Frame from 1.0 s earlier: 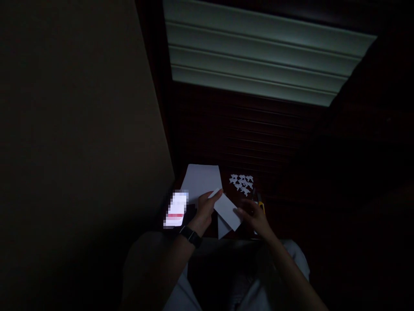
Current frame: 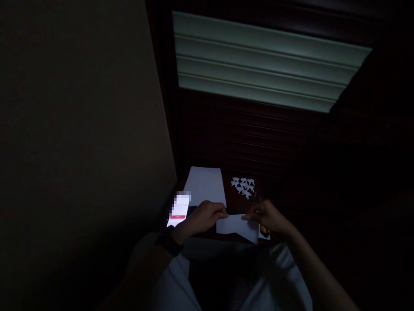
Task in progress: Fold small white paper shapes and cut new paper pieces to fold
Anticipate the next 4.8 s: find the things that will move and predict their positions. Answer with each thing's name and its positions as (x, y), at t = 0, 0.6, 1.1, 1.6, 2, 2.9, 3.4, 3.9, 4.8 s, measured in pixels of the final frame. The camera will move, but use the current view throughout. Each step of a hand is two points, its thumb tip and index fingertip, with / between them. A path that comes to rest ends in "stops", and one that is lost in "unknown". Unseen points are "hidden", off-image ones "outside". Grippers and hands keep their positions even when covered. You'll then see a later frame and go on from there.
folded white paper sheet: (237, 225) (237, 225) (238, 232) (229, 222) (233, 224) (237, 222) (237, 225) (231, 220) (241, 229)
left hand: (228, 215)/(229, 219) (228, 208)/(228, 205) (232, 212)/(232, 215) (222, 208)/(221, 209) (230, 215)/(233, 216) (228, 215)/(230, 209) (233, 214)/(235, 216) (223, 210)/(224, 213) (225, 225)/(227, 229)
right hand: (245, 217)/(247, 221) (245, 213)/(247, 217) (241, 216)/(239, 219) (254, 214)/(250, 210) (238, 215)/(237, 219) (247, 213)/(247, 216) (243, 215)/(239, 219) unknown

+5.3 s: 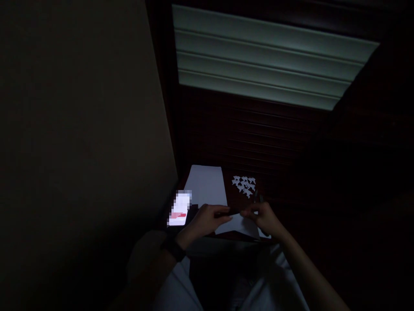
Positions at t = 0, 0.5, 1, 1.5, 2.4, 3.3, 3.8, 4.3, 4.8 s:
folded white paper sheet: (238, 224) (237, 227) (233, 221) (240, 223) (217, 210) (220, 213) (221, 212) (219, 209) (220, 208)
yellow utility knife: (263, 213) (263, 213) (263, 213) (263, 213) (262, 209) (239, 218) (238, 228) (244, 226) (246, 225)
left hand: (228, 216)/(230, 212) (230, 216)/(231, 220) (223, 213)/(223, 217) (216, 223)/(217, 225) (213, 212)/(213, 210) (217, 221)/(218, 214) (219, 220)/(220, 213) (225, 222)/(227, 222) (230, 219)/(231, 223)
right hand: (245, 212)/(245, 218) (245, 217)/(243, 223) (253, 207)/(248, 203) (250, 205)/(250, 210) (262, 213)/(268, 212) (241, 229)/(239, 221) (238, 236)/(234, 226) (244, 234)/(239, 225) (248, 233)/(243, 223)

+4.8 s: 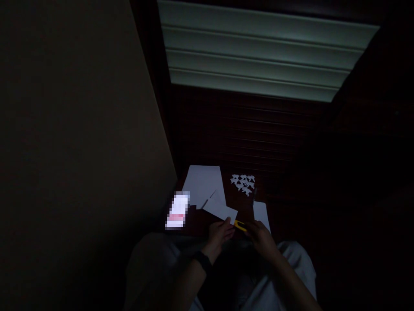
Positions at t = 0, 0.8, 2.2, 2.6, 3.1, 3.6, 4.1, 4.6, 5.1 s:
folded white paper sheet: (219, 207) (222, 215) hidden (222, 220) stops
yellow utility knife: (240, 226) (239, 229) (236, 230) (236, 231) (237, 235) stops
left hand: (229, 219)/(231, 223) (229, 213)/(230, 210) unknown
right hand: (248, 232)/(243, 222) (250, 235)/(243, 226) (242, 237)/(237, 227) (244, 239)/(237, 229) (248, 245)/(239, 233) (251, 239)/(241, 229) (249, 239)/(241, 230) (246, 240)/(239, 229) (249, 243)/(241, 231)

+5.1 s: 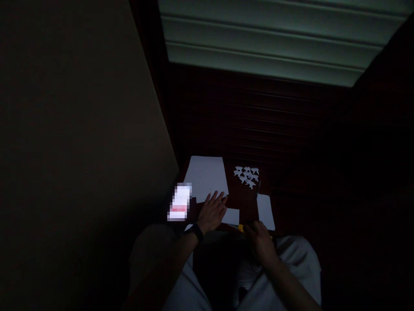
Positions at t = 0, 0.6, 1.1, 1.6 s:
yellow utility knife: (241, 228) (238, 227) (243, 230) (255, 218)
left hand: (227, 209)/(229, 198) (226, 210)/(229, 198) (224, 207)/(227, 195) (227, 236)/(236, 226)
right hand: (252, 235)/(243, 223) (250, 235)/(241, 225) (252, 237)/(245, 226) (259, 225)/(257, 215)

